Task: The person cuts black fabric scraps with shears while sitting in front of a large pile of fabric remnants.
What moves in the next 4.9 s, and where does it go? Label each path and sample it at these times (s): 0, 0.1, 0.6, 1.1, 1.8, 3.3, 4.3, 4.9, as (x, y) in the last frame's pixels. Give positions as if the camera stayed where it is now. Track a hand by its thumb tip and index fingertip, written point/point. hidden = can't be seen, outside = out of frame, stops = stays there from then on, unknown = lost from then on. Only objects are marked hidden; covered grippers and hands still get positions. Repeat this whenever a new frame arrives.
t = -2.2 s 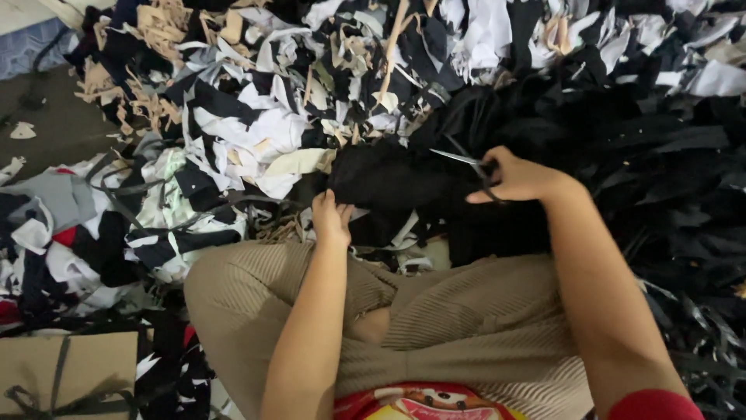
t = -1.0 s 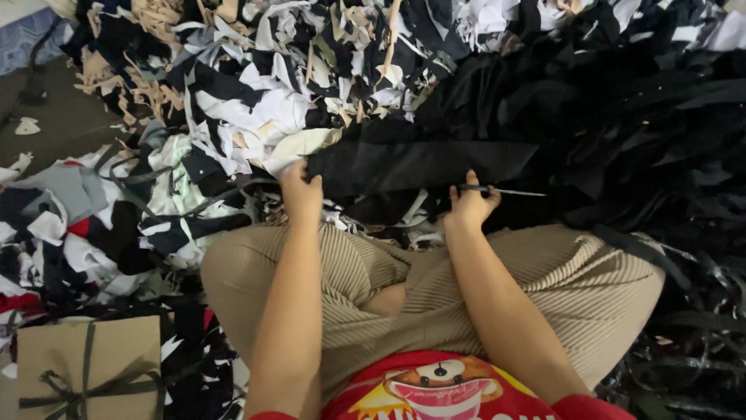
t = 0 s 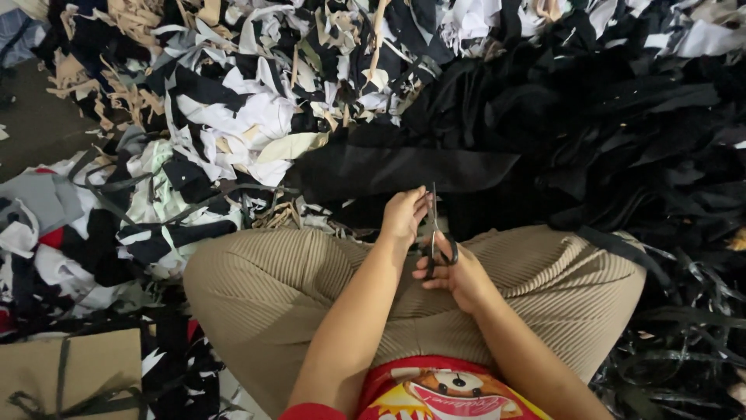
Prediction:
black-handled metal shears: (435, 228) (435, 228) (440, 221) (438, 217) (430, 211) (431, 197) (437, 194) (431, 186)
left hand: (426, 186)/(421, 189) (422, 185)/(420, 189) (421, 183)/(419, 188) (421, 185)/(424, 195) (421, 181)/(415, 190) (424, 187)/(423, 194) (430, 195)/(421, 204) (427, 193)/(420, 202)
right hand: (437, 230)/(424, 239) (439, 230)/(422, 242) (444, 223)/(429, 235) (438, 220)/(429, 231) (423, 222)/(424, 232) (428, 204)/(423, 216) (434, 196)/(430, 210) (428, 192)/(428, 206)

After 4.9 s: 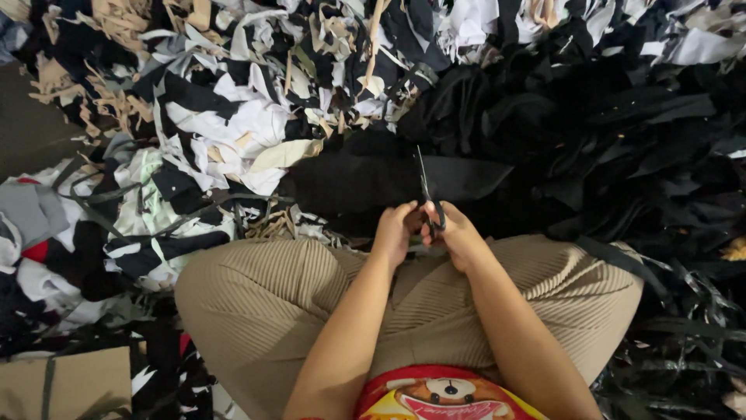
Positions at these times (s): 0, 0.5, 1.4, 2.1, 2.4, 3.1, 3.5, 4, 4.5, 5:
black-handled metal shears: (427, 194) (430, 192) (429, 189) (449, 168) (460, 164) (407, 219) (402, 228) (417, 210) stops
wide black fabric strip: (385, 182) (363, 182) (361, 187) (369, 169) (282, 165) (270, 173) stops
black fabric scrap: hidden hidden hidden hidden hidden (377, 177) (371, 175) stops
left hand: (423, 200)/(415, 209) (419, 194)/(417, 205) (421, 215)/(418, 217) (388, 186)/(386, 208) (327, 167)/(322, 164) (377, 187)/(380, 187) (384, 183)/(379, 184) (373, 182)/(354, 189) (304, 184)/(275, 185) (409, 179)/(407, 189)
right hand: (424, 200)/(424, 214) (428, 203)/(433, 214) (432, 194)/(431, 206) (453, 176)/(444, 190) (466, 170)/(453, 190) (406, 222)/(394, 233) (403, 230)/(392, 241) (412, 220)/(407, 222) (415, 216)/(412, 221) (412, 222)/(410, 228)

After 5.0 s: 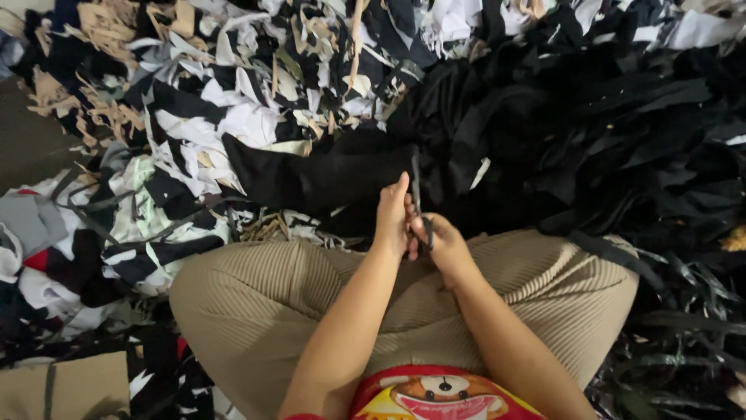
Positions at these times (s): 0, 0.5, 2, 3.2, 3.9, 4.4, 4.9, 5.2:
black-handled metal shears: (417, 205) (415, 208) (421, 198) (432, 181) (517, 162) (513, 164) (488, 167) (421, 204)
black fabric scrap: (364, 174) (363, 176) (365, 180) (365, 188) (219, 174) stops
black fabric scrap: hidden hidden hidden hidden hidden (389, 184) (383, 177) (383, 167)
left hand: (407, 174)/(406, 185) (394, 176)/(392, 185) (416, 193)/(409, 206) (419, 222)/(412, 226) (257, 148)/(243, 146) (407, 199)/(410, 209) (391, 183)/(391, 197) (394, 161)/(398, 168)
right hand: (411, 217)/(409, 224) (406, 221)/(408, 225) (422, 208)/(415, 217) (439, 184)/(427, 196) (515, 172)/(497, 175) (500, 177)/(515, 164) (479, 182)/(480, 173) (416, 211)/(413, 213)

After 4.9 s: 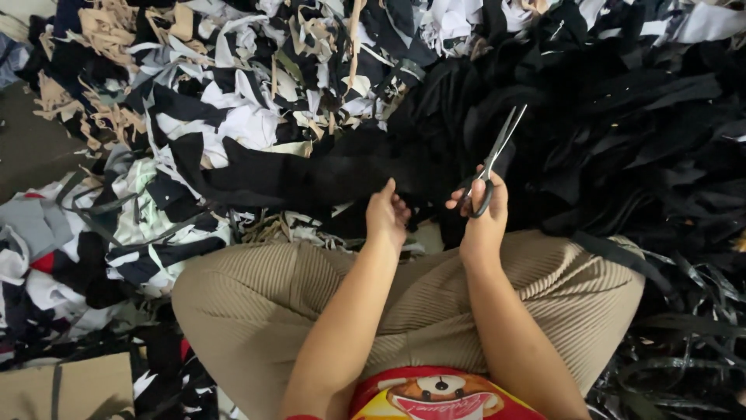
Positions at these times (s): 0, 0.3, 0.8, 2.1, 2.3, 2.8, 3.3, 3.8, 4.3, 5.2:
black-handled metal shears: (490, 163) (421, 202) (413, 217) (415, 192) (413, 190) (416, 191) (416, 192) (416, 178) (452, 156) (461, 173)
black fabric scrap: (385, 175) (385, 164) (380, 161) (361, 164) (358, 162) (357, 167) (358, 174) (350, 184) (256, 148) (183, 201)
left hand: (392, 180)/(392, 195) (395, 159)/(399, 165) (370, 157)/(373, 167) (412, 172)/(406, 184) (406, 173)/(400, 185) (416, 180)/(414, 191) (416, 206)/(405, 199) (426, 207)/(411, 193) (302, 137)/(304, 157) (406, 193)/(405, 186)
right hand: (480, 179)/(482, 170) (417, 208)/(414, 210) (406, 228)/(406, 233) (414, 200)/(417, 209) (414, 196)/(412, 208) (415, 204)/(418, 211) (416, 199)/(430, 211) (424, 182)/(427, 198) (455, 160)/(457, 173) (456, 166)/(402, 166)

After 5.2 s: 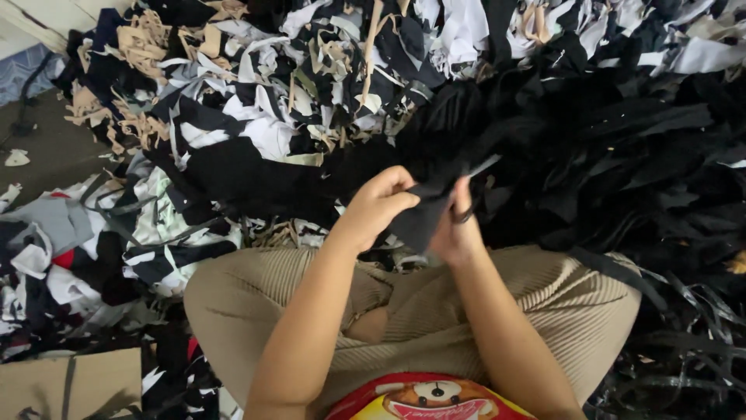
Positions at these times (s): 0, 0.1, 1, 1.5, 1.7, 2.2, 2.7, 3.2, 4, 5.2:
black-handled metal shears: (469, 182) (486, 176) (525, 155) (463, 198) (461, 186) (454, 194) (458, 192) (486, 196) (449, 244) (452, 220)
tapered black fabric strip: (420, 212) (412, 212) (399, 154) (367, 176) (367, 180) (355, 198) (289, 213) (290, 214) hidden hidden
broad black fabric scrap: hidden hidden hidden hidden hidden hidden hidden (391, 200) (381, 213) (406, 213)
left hand: (416, 199)/(415, 192) (398, 212)/(393, 207) (331, 161)/(324, 162) (312, 165)/(308, 163) (311, 172)/(308, 172) (306, 191)/(304, 191) (284, 193)/(279, 191) (427, 209)/(418, 202) (359, 180)/(361, 163) (445, 211)/(443, 201)
right hand: (465, 174)/(411, 175) (476, 165)/(442, 158) (495, 159)/(491, 166) (465, 202)/(454, 210) (466, 190)/(451, 197) (461, 197)/(444, 208) (450, 196)/(449, 205) (489, 231)/(485, 203) (457, 254)/(434, 251) (463, 239)/(443, 228)

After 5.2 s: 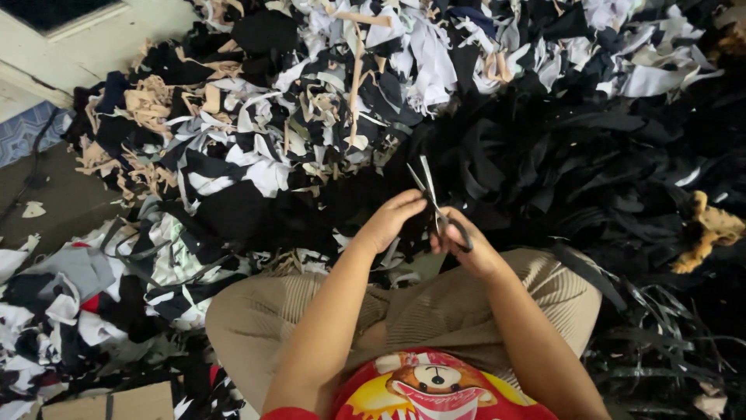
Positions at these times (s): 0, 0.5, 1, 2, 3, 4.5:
black-handled metal shears: (437, 210) (438, 210) (487, 176) (496, 157) (516, 147) (453, 246)
broad black fabric scrap: (390, 204) (391, 207) (272, 197) (242, 214) stops
narrow pointed black fabric strip: hidden hidden hidden (494, 186) (478, 178) (419, 190)
left hand: (429, 202)/(428, 193) (435, 208)/(432, 198) (317, 172)/(319, 173) (446, 227)/(447, 197) (472, 206)/(473, 184) (399, 204)/(385, 203)
right hand: (448, 227)/(430, 219) (466, 214)/(432, 226) (505, 184)/(477, 189) (515, 153)/(514, 152) (503, 144)/(472, 148) (460, 261)/(448, 253)

